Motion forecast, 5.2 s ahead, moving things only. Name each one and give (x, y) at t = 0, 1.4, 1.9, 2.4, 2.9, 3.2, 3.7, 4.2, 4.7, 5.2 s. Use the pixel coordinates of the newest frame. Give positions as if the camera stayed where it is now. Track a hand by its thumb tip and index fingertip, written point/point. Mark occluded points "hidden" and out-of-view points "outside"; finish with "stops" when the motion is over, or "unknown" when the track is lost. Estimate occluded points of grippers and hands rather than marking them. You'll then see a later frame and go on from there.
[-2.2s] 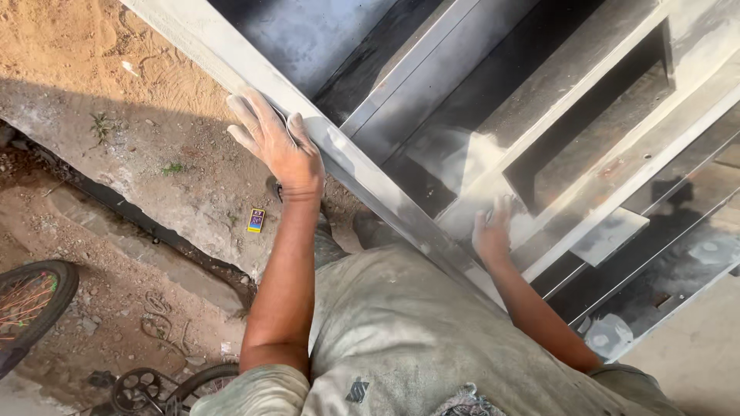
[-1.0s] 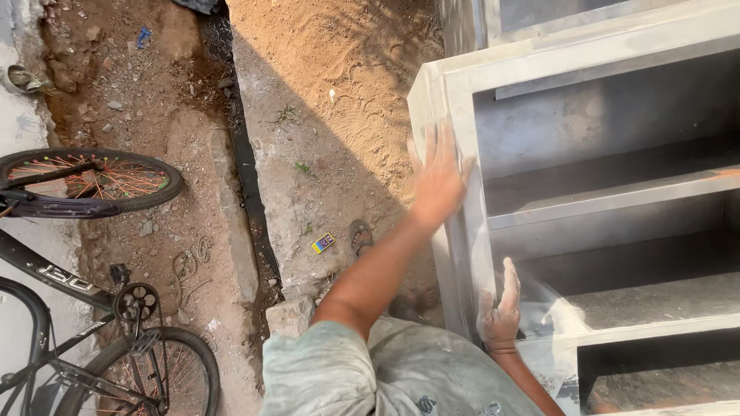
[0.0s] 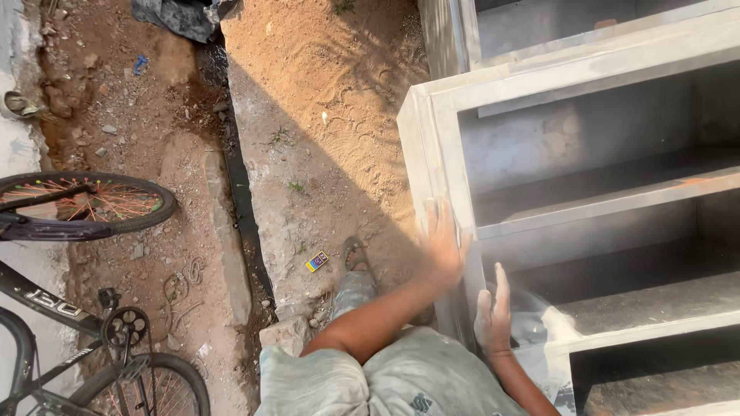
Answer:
small dusty sandpaper piece: hidden (434, 79) (503, 68) (474, 63) (411, 82) (481, 57) (428, 72) (502, 59) (469, 69) (525, 69)
left hand: (463, 194)/(437, 161) (442, 105)/(475, 75) (472, 96)/(499, 68) (456, 93)/(485, 69) (426, 101)/(461, 74) (463, 87)/(490, 62) (436, 82)/(464, 63) (472, 83)/(494, 65) (462, 97)/(500, 68) (512, 90)/(533, 80)
right hand: (483, 280)/(499, 255) (481, 136)/(520, 124) (478, 137)/(514, 117) (481, 131)/(516, 111) (476, 128)/(512, 112) (477, 124)/(513, 107) (479, 130)/(513, 113) (486, 119)/(519, 115) (479, 113)/(517, 109) (490, 118)/(524, 126)

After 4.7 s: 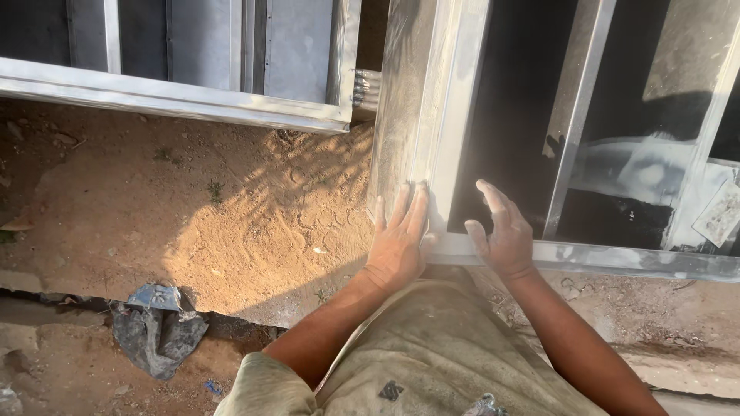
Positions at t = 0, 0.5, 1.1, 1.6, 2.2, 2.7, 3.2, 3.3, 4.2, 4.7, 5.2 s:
small dusty sandpaper piece: (414, 201) (426, 129) (421, 179) (417, 222) (409, 251) (402, 239) (432, 253) (478, 257) (439, 247) (441, 255) (531, 263)
left hand: (442, 220)/(424, 168) (449, 158)/(440, 124) (432, 252)/(425, 203) (445, 245)/(422, 202) (438, 268)/(415, 225) (451, 251)/(419, 228) (482, 230)/(438, 248) (518, 236)/(470, 249) (472, 223)/(430, 244) (496, 232)/(449, 246) (536, 237)/(490, 245)
right hand: (469, 213)/(486, 178) (479, 204)/(503, 172) (492, 199)/(518, 173) (490, 204)/(517, 179) (482, 201)/(499, 172) (477, 230)/(468, 204) (561, 241)/(521, 205) (563, 226)/(521, 189) (556, 225)/(514, 187) (556, 225)/(514, 187) (552, 218)/(508, 179)

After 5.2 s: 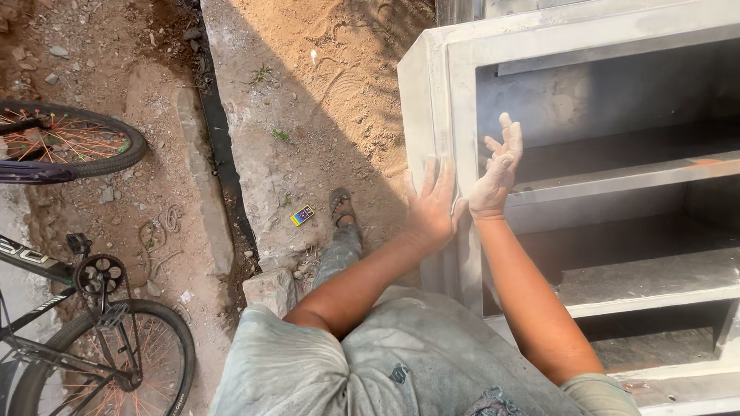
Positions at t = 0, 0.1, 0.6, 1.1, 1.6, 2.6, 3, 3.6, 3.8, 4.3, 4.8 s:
small dusty sandpaper piece: (435, 180) (428, 114) (424, 40) (425, 53) (465, 55) (540, 58) (574, 43) (629, 20) (627, 26) (490, 42) hidden
left hand: (464, 171)/(444, 128) (460, 136)/(439, 94) (457, 77)/(430, 38) (445, 85)/(440, 37) (561, 44)/(573, 33) (518, 58)/(557, 56) (505, 46)/(528, 68) (571, 27)/(595, 58) (578, 31)/(605, 51) (483, 35)/(504, 64) (397, 73)/(421, 90)
right hand: (507, 155)/(514, 122) (507, 158)/(514, 123) (511, 162)/(519, 131) (482, 188)/(497, 155) (482, 163)/(517, 148) (516, 126)/(539, 150) unknown

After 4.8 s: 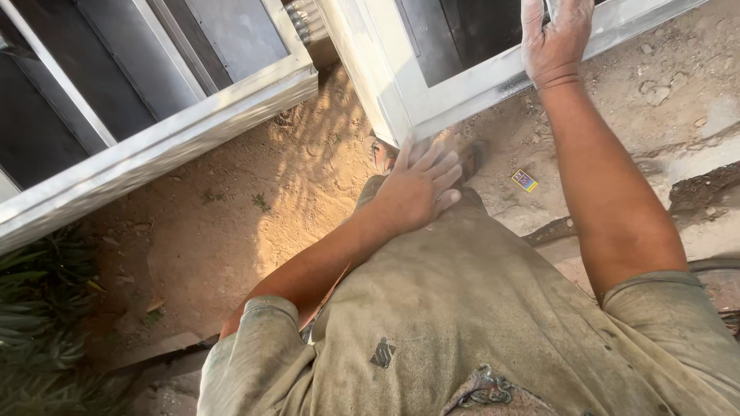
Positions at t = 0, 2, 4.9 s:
small dusty sandpaper piece: hidden (402, 70) (678, 1)
left hand: (459, 173)/(461, 140) outside (442, 42)/(410, 54)

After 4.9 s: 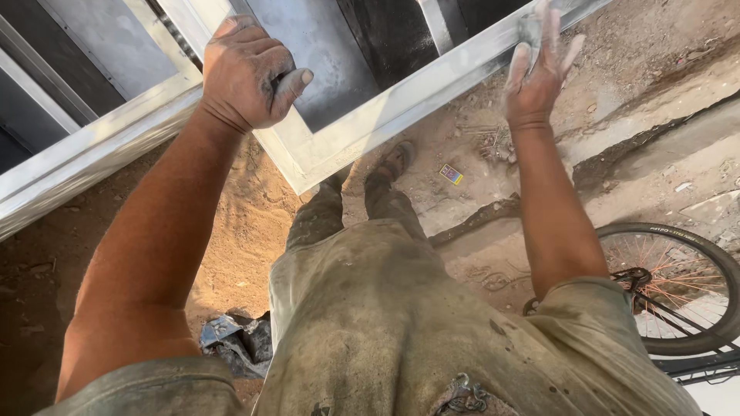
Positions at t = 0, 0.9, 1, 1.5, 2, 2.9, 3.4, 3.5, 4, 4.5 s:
small dusty sandpaper piece: (534, 30) (387, 134) (437, 100) (530, 37) (337, 163) (256, 124) outside (235, 100) outside (357, 97)
left hand: (312, 81)/(283, 93) (314, 69)/(285, 81) (315, 69)/(284, 81) (309, 75)/(284, 84) (316, 78)/(294, 84) (256, 95)/(234, 70) (242, 102)/(216, 77) (238, 103)/(210, 75) (233, 96)/(206, 75) (248, 82)/(217, 40)
right hand: (491, 60)/(507, 22) (413, 131)/(409, 99) (437, 113)/(430, 87) (497, 48)/(511, 14) (356, 169)/(362, 149) (240, 137)/(217, 103) outside (225, 122)/(185, 102) outside (363, 120)/(350, 100)

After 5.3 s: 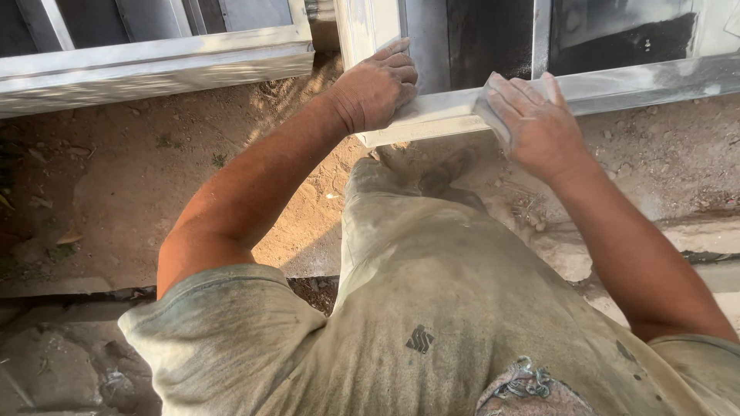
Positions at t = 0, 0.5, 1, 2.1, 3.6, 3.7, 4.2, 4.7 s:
small dusty sandpaper piece: (499, 109) (505, 106) (486, 143) (562, 107) outside outside outside outside
right hand: (505, 122)/(506, 92) (485, 116)/(493, 95) (456, 164)/(472, 136) (589, 109)/(604, 83) outside outside outside outside

